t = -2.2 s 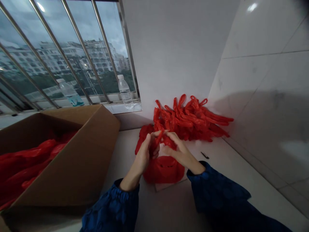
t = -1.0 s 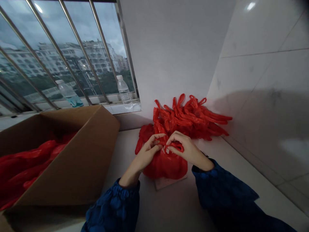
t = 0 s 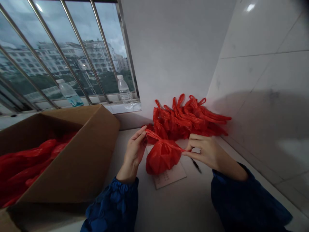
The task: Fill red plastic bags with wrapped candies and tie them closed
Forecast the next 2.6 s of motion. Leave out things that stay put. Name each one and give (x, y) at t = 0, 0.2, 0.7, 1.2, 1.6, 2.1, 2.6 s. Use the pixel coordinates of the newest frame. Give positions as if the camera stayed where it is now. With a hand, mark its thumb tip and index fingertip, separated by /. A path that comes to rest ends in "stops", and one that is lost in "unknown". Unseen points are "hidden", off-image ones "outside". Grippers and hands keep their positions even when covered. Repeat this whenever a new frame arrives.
red plastic bag with candies: (163, 157) (163, 154) (160, 161) (163, 164) stops
left hand: (147, 132)/(145, 127) (144, 133)/(142, 127) (141, 136)/(137, 131) (158, 155)/(157, 146) (159, 156)/(157, 149) stops
right hand: (182, 152)/(190, 156) (185, 156)/(193, 160) (188, 146)/(184, 145) (163, 150)/(159, 143) (162, 153)/(159, 148) stops

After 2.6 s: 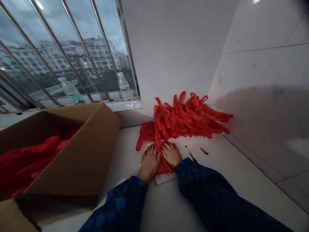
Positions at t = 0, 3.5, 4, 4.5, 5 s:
right hand: (163, 150)/(160, 146) (168, 183)/(170, 189) (167, 179)/(172, 185) (168, 178)/(173, 184) (166, 173)/(171, 179)

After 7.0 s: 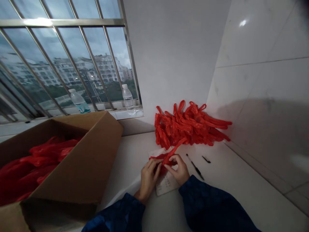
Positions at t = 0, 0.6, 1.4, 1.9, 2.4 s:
red plastic bag with candies: (165, 160) (163, 160) (163, 152) (169, 162) (171, 151)
left hand: (160, 164)/(163, 161) (143, 155)/(143, 151) (141, 136)/(141, 133) (171, 187)/(167, 156) (138, 152)/(142, 152)
right hand: (167, 165)/(170, 162) (181, 157)/(178, 151) (178, 141)/(176, 133) (180, 143)/(186, 147) (198, 131)/(201, 138)

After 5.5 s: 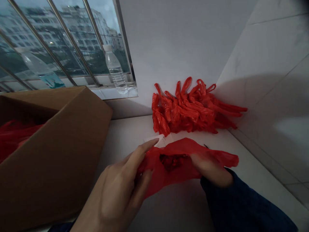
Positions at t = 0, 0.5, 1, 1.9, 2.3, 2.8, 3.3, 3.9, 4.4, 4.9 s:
red plastic bag with candies: (176, 164) (172, 164) (172, 159) (170, 153) (173, 158) (176, 162) (175, 160) (178, 163) (179, 165) (180, 165)
red and gold wrapped candy: hidden hidden hidden (172, 146) (167, 142) (167, 139) (164, 138) (172, 157) (169, 141) (168, 144)
left hand: (145, 167)/(157, 142) (145, 165)/(157, 141) (139, 156)/(145, 132) (144, 148)/(147, 136) (161, 149)/(161, 137) (159, 142)/(157, 150) (154, 140)/(150, 151) (167, 149)/(167, 148) (163, 145)/(158, 153) (162, 146)/(158, 154)

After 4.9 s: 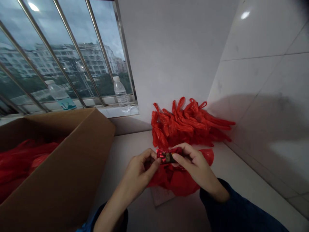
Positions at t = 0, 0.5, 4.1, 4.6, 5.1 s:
red plastic bag with candies: (177, 175) (177, 176) (170, 170) (169, 173) (171, 173)
left hand: (162, 158)/(158, 166) (159, 156)/(157, 167) (151, 173)/(154, 161) (155, 178)/(159, 160) (154, 176)/(156, 158)

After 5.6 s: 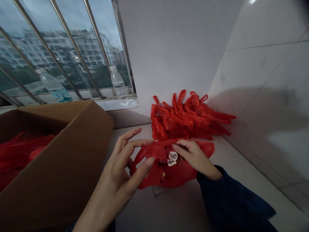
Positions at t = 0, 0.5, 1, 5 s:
red plastic bag with candies: (170, 166) (170, 167) (171, 168) (165, 170)
dark red candy with white label: (172, 158) (174, 161) (175, 164) hidden
left hand: (151, 157)/(153, 146) (150, 156)/(150, 144) (149, 156)/(149, 145) (141, 157)/(142, 149)
right hand: (173, 146)/(172, 152) (171, 148)/(174, 156) (171, 150)/(174, 159) (167, 170)/(159, 163)

